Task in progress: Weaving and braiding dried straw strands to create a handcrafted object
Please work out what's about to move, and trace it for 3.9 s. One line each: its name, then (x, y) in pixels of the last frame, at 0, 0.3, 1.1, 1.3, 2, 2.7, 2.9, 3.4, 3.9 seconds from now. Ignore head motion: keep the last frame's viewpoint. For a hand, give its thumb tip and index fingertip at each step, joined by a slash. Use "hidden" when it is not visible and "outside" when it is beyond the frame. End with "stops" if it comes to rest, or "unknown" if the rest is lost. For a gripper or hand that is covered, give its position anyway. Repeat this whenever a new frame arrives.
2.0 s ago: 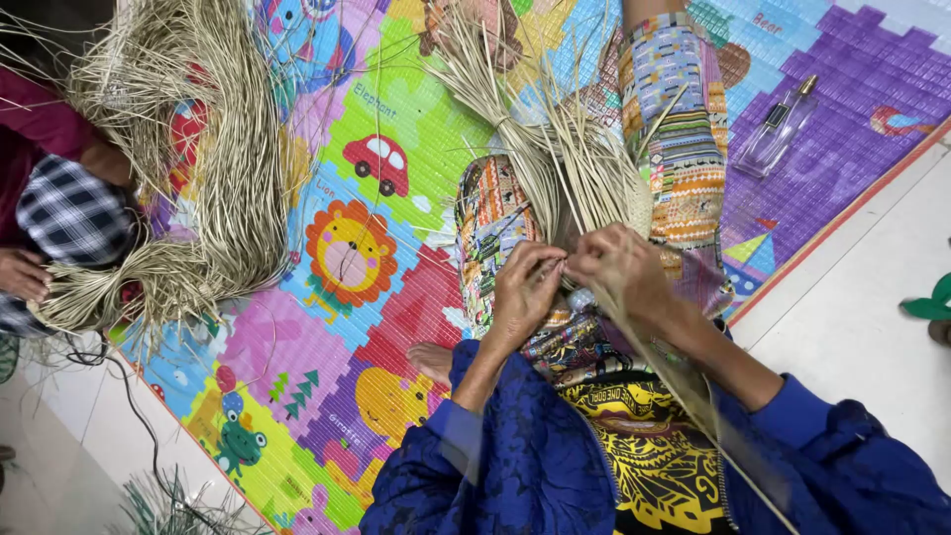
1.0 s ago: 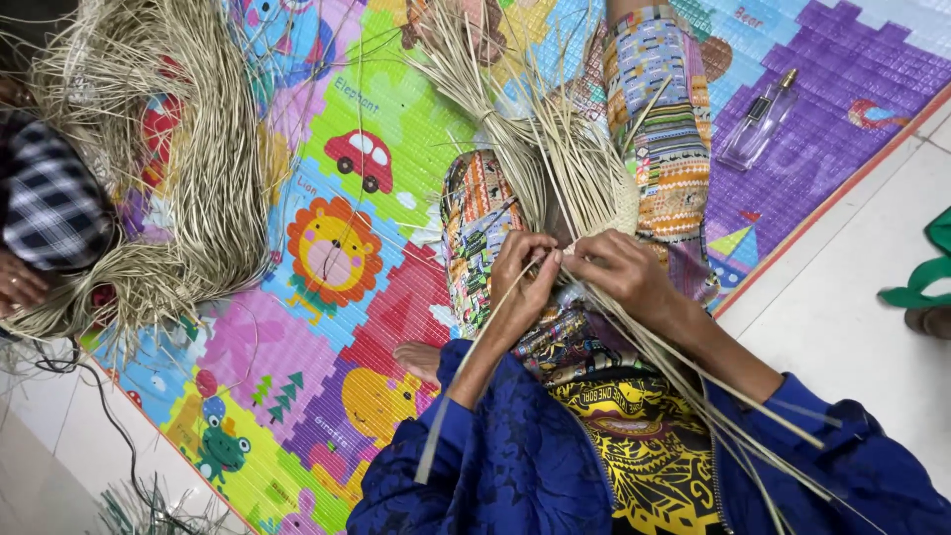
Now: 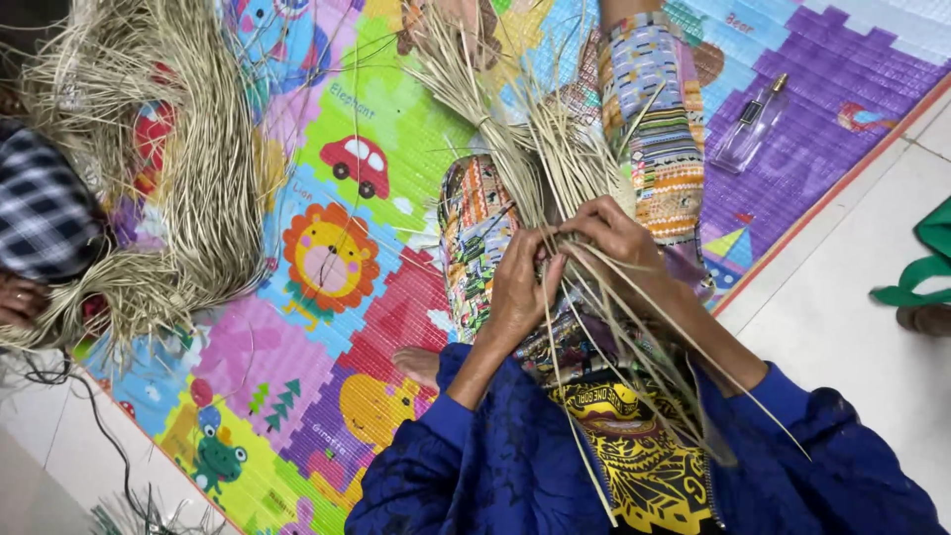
partly woven straw piece: (569, 190) (571, 189) (569, 195) (569, 185) (560, 194) (565, 169) (558, 176) (560, 180) (567, 185)
left hand: (560, 255)/(554, 234) (558, 251)/(558, 245) (572, 256)/(551, 191) (573, 252)/(593, 198) (568, 253)/(566, 242) (579, 241)/(568, 225) (569, 236)/(567, 226) (570, 236)/(567, 214) (581, 238)/(567, 220)
right hand: (569, 238)/(567, 231) (584, 266)/(587, 262) (598, 255)/(597, 218) (578, 252)/(570, 218) (603, 273)/(601, 254) (583, 238)/(592, 226) (594, 254)/(595, 248) (582, 229)/(592, 224) (601, 243)/(598, 237)

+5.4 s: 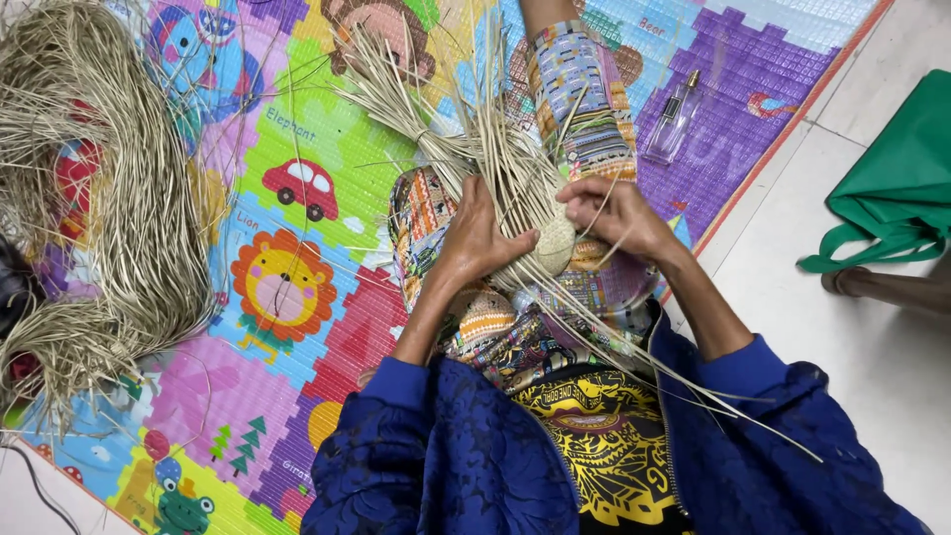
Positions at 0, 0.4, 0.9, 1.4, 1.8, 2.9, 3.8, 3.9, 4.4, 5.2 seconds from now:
left hand: (538, 236)/(489, 181) (540, 236)/(515, 186) (539, 238)/(525, 194) (532, 244)/(521, 188) (533, 241)/(542, 205) (534, 236)/(528, 234) (542, 236)/(531, 217) (543, 234)/(534, 220) (539, 233)/(525, 205) (551, 230)/(535, 216)
right hand: (571, 217)/(565, 203) (567, 220)/(560, 207) (565, 225)/(558, 212) (567, 229)/(561, 209) (561, 231)/(556, 210) (564, 239)/(536, 227) (547, 231)/(559, 230) (559, 243)/(568, 239) (553, 224)/(544, 220) (569, 241)/(562, 215)

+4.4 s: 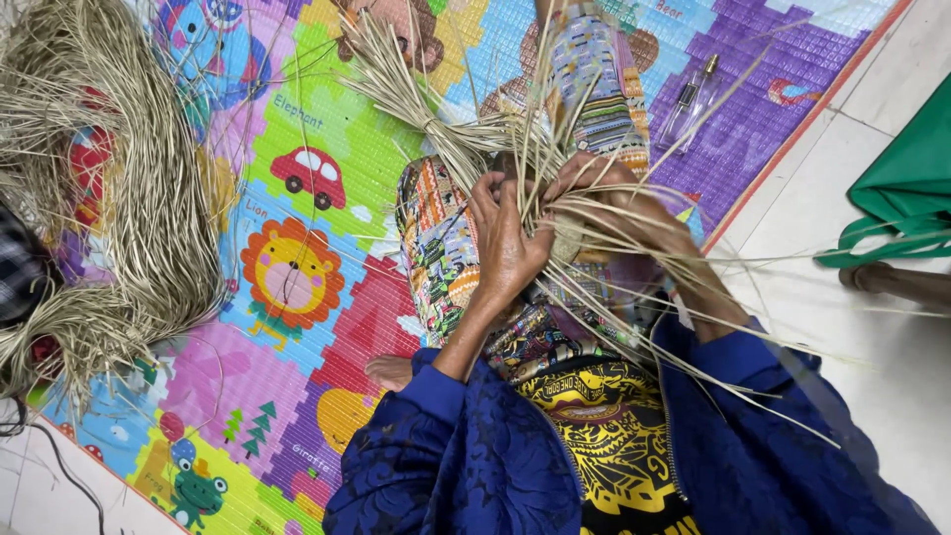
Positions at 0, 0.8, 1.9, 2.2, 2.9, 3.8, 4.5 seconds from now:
left hand: (546, 218)/(531, 190) (558, 215)/(541, 201) (555, 220)/(548, 194) (551, 221)/(549, 190) (559, 213)/(550, 200) stops
right hand: (561, 209)/(551, 204) (577, 226)/(570, 199) (649, 347)/(653, 306) (731, 364)/(734, 350) (675, 365)/(660, 348) (685, 232)/(645, 168) (580, 217)/(565, 208)

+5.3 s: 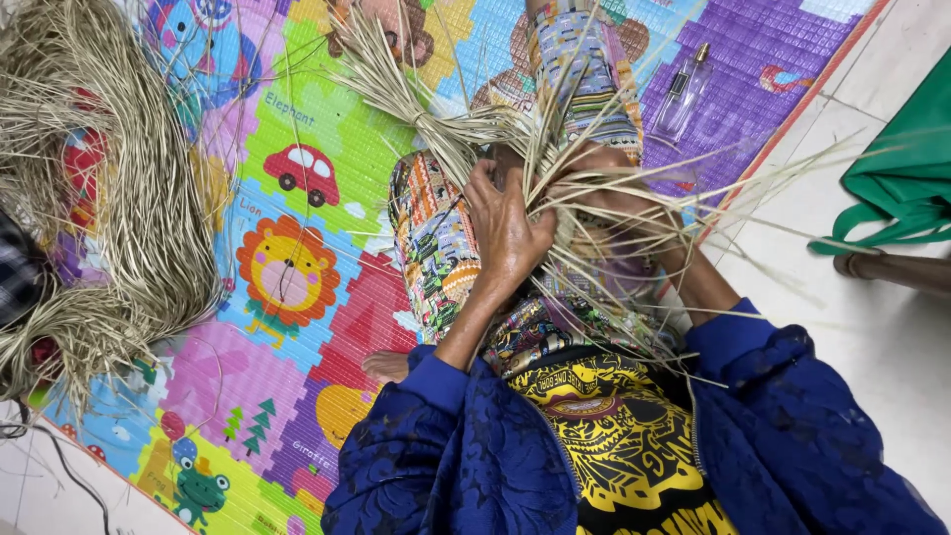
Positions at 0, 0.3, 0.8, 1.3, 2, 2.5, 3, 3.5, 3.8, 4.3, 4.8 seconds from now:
partly woven straw piece: (533, 172) (533, 174) (536, 171) (534, 173) (534, 176) (537, 179) (527, 186) (535, 182) (524, 178) stops
left hand: (546, 212)/(529, 186) (550, 208)/(538, 193) (548, 207)/(526, 182) (554, 208)/(535, 183) (548, 203)/(542, 194) (548, 202)/(534, 182) (427, 82)/(428, 106) (503, 213)/(502, 210) (579, 267)/(580, 245) (542, 215)/(472, 185) (547, 204)/(492, 158)
right hand: (562, 192)/(555, 182) (572, 209)/(562, 186) (577, 159)/(563, 147) (566, 182)/(551, 161) (579, 218)/(577, 199) (559, 262)/(568, 229) (688, 333)/(677, 329) (675, 227)/(678, 209) (566, 188)/(554, 183) (561, 202)/(558, 192) (556, 179)/(534, 163)

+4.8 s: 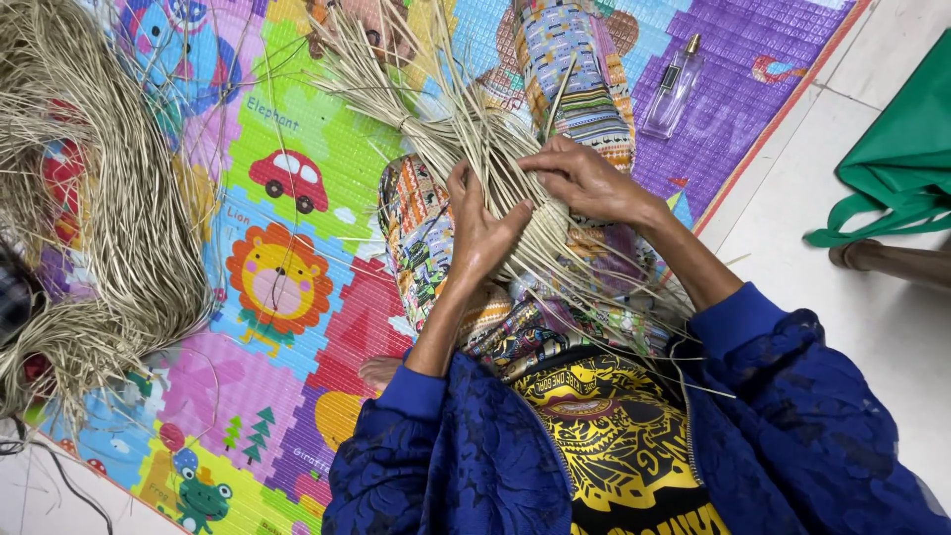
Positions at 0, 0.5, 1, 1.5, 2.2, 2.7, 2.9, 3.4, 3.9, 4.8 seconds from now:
partly woven straw piece: (505, 181) (510, 180) (506, 177) (507, 197) (498, 195) (497, 205) (498, 203) (503, 190) (521, 165) (488, 189)
left hand: (534, 206)/(477, 159) (543, 214)/(497, 154) (545, 204)/(500, 150) (469, 193)/(427, 158) (582, 278)/(575, 251) (586, 277)/(577, 255) (586, 282)/(580, 261) (526, 266)/(528, 251) (568, 239)/(568, 224) (560, 264)/(561, 249)
right hand: (543, 179)/(520, 164) (546, 199)/(543, 194) (525, 169)/(523, 166) (571, 237)/(571, 227) (553, 198)/(551, 196) (561, 199)/(560, 196) (559, 198)/(561, 195) (556, 196)/(550, 185) (574, 192)/(571, 182) (568, 194)/(573, 187)

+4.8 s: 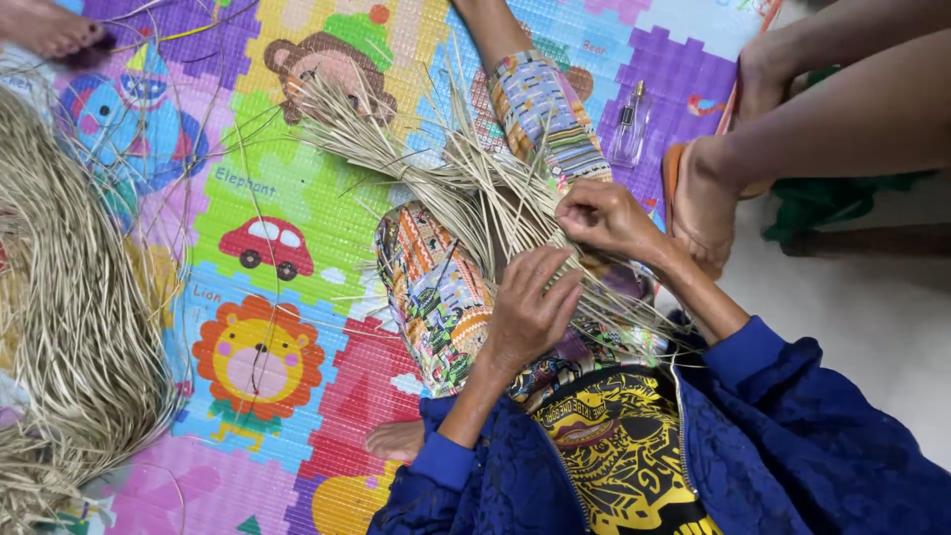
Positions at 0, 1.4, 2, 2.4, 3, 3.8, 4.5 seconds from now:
left hand: (581, 285)/(580, 270) (570, 279)/(555, 278) (554, 270)/(567, 251) (529, 270)/(531, 271) (495, 299)/(495, 284) (487, 297)/(497, 293) (483, 299)/(490, 293)
right hand: (559, 225)/(562, 218) (423, 411)/(429, 408) (576, 235)/(575, 223) (576, 233)/(568, 233) (575, 236)/(564, 236) (490, 281)/(496, 274) (531, 311)/(527, 310)

